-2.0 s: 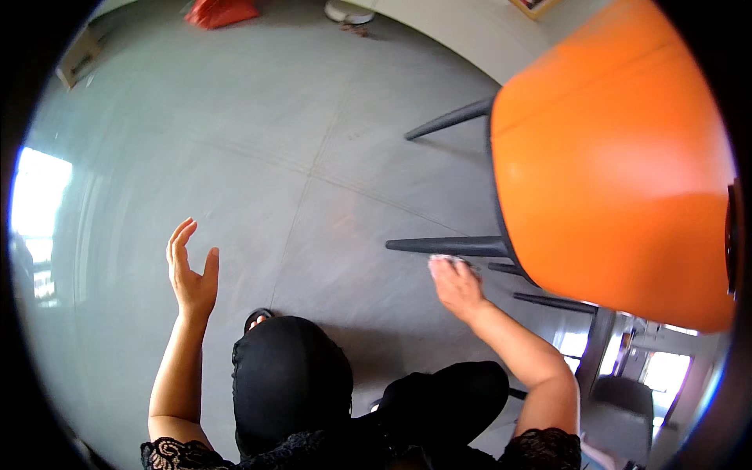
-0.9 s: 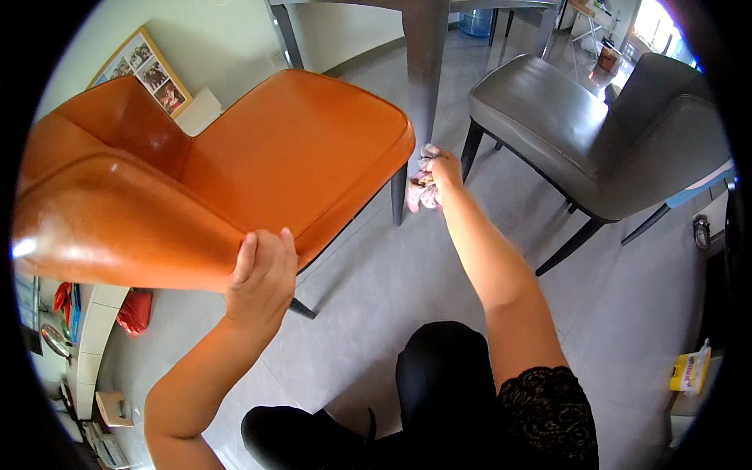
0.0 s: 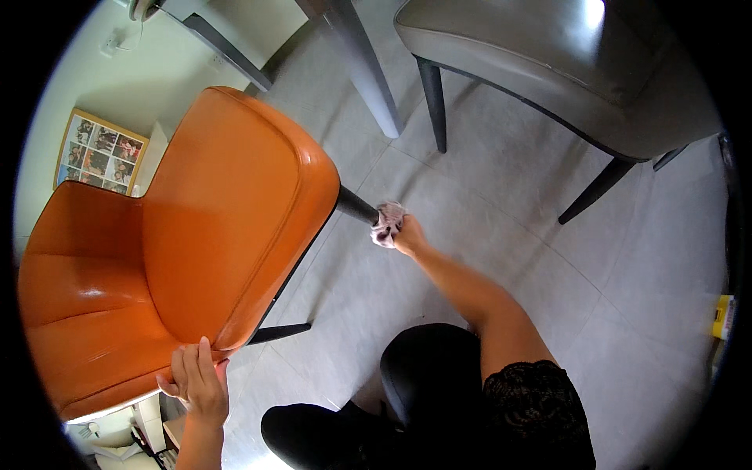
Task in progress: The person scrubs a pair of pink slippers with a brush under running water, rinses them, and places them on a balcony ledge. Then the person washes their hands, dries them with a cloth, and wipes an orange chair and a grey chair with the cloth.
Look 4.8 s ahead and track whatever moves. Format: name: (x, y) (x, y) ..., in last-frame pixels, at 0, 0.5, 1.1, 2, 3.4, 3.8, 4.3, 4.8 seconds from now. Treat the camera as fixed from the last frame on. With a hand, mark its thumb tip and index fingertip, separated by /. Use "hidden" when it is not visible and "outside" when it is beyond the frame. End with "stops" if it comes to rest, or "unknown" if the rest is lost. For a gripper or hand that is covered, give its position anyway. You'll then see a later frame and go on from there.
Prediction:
orange leather chair: (176, 253) (183, 254) (174, 262) (141, 280) (192, 288) stops
pinkish-grey cloth: (388, 224) (370, 214) (364, 195) (199, 289) (372, 320) (352, 338) (266, 258) (336, 222)
left hand: (219, 360)/(199, 342) (219, 360)/(198, 344) (216, 351)/(200, 340) (215, 355)/(204, 337) (309, 337)/(292, 290) (303, 340)/(299, 298) (208, 397)/(202, 404) (100, 443)/(87, 421)
right hand: (373, 225)/(376, 203) (361, 228)/(366, 192) (343, 215)/(356, 168) (237, 311)/(188, 305) (385, 320)/(346, 303) (369, 336)/(323, 320) (296, 273)/(259, 253) (309, 184)/(304, 172)

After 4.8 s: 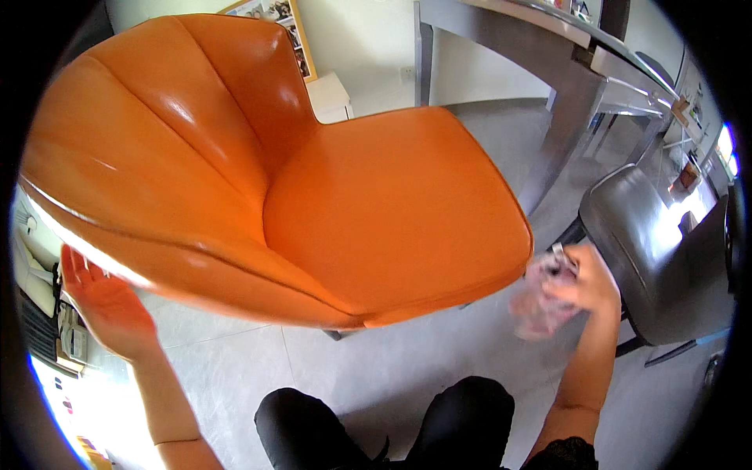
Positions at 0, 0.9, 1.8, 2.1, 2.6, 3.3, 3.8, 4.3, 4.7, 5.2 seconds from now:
orange leather chair: (288, 194) (273, 164) (267, 158) (262, 150) (344, 29) (396, 43) (397, 22) (385, 6) (421, 17) (421, 17)
pinkish-grey cloth: (543, 294) (522, 413) outside (129, 348) outside (515, 62) (492, 34) (464, 17) (579, 54) hidden
left hand: (69, 287)/(71, 244) (52, 122)/(77, 129) (117, 45)/(132, 80) (113, 36)/(137, 55) outside outside outside outside outside unknown
right hand: (546, 265)/(542, 256) (542, 353)/(492, 375) (426, 180)/(317, 394) (249, 219)/(144, 274) outside (512, 46)/(504, 52) (494, 32)/(495, 26) (479, 11)/(466, 15) (584, 50)/(571, 52) unknown

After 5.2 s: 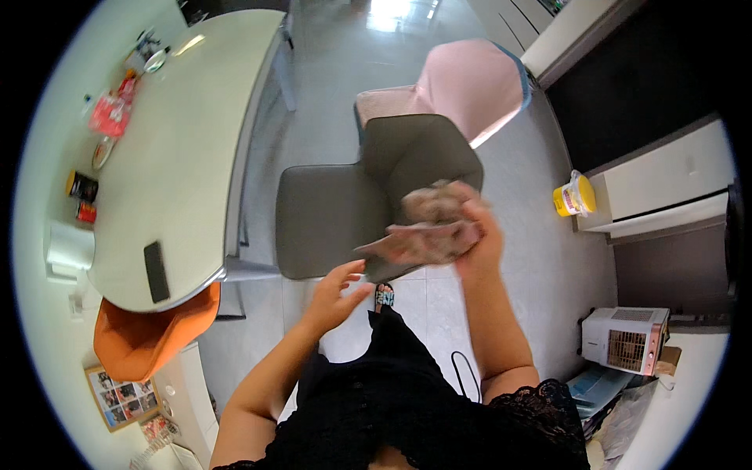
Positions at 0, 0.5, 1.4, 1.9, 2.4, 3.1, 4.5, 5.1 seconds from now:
grey leather chair: (370, 200) (372, 197) (369, 197) (385, 210) (385, 249) (401, 247) (431, 235) (441, 227)
pinkish-grey cloth: (429, 229) (468, 222) (470, 184) (438, 262) (470, 289) (468, 253) (432, 213) (455, 193)
left hand: (367, 291)/(360, 263) (456, 246)/(448, 202) (432, 260)/(426, 231) (439, 269)/(438, 236) (411, 341)/(430, 306) (449, 315)/(435, 279) (469, 258)/(467, 252) (478, 261)/(473, 258)
right hand: (469, 209)/(449, 187) (474, 218)/(471, 208) (467, 195)/(466, 183) (445, 254)/(437, 250) (483, 285)/(476, 275) (463, 272)/(471, 257) (435, 216)/(430, 210) (459, 203)/(451, 196)

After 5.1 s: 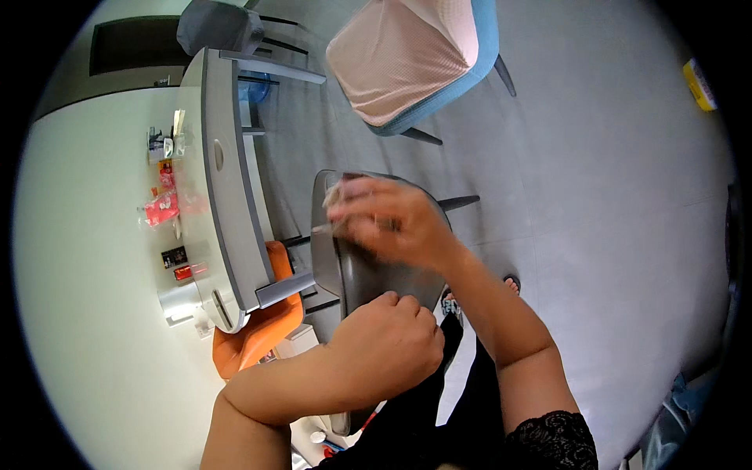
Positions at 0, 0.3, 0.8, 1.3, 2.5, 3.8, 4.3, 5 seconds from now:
grey leather chair: (370, 264) (317, 285) (291, 358) (313, 351) (312, 339) (342, 312) (350, 271) (409, 221)
pinkish-grey cloth: (353, 206) (351, 217) (339, 366) (342, 431) (326, 388) (406, 264) (403, 245) (449, 222)
left hand: (413, 346)/(408, 337) (435, 354)/(422, 349) (367, 440)/(343, 426) (358, 415)/(338, 399) (334, 393)/(314, 363) (395, 441)/(390, 404) (437, 313)/(393, 254) (445, 296)/(426, 270)
right hand: (360, 229)/(343, 218) (354, 225)/(340, 217) (342, 384)/(328, 379) (345, 444)/(332, 436) (357, 414)/(321, 397) (413, 283)/(398, 255) (406, 258)/(403, 239) (439, 219)/(441, 222)

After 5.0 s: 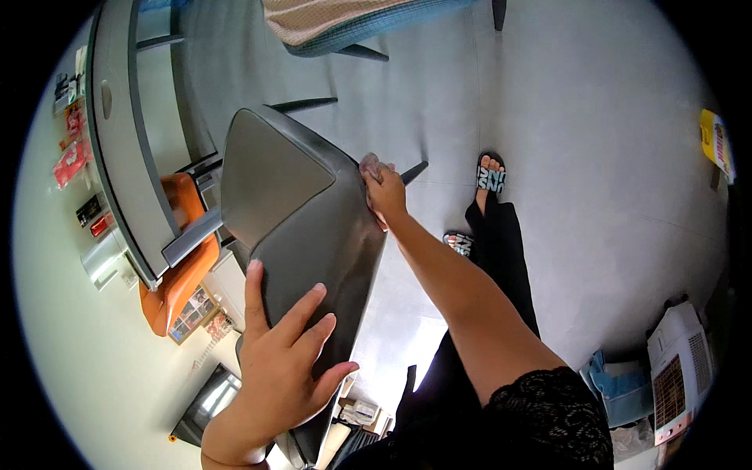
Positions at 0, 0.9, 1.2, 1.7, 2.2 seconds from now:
grey leather chair: (305, 235) (309, 338) (273, 397) (239, 381) (256, 401)
pinkish-grey cloth: (372, 182) (343, 380) (346, 342) (262, 427) (242, 421)
left hand: (348, 362)/(324, 325) (291, 323)/(313, 300) (263, 373)/(226, 337) (327, 446)/(290, 435) (319, 446)/(306, 438)
right hand: (359, 179)/(362, 181) (344, 360)/(330, 366) (341, 341)/(339, 317) (267, 427)/(246, 419) (223, 422)/(241, 409)

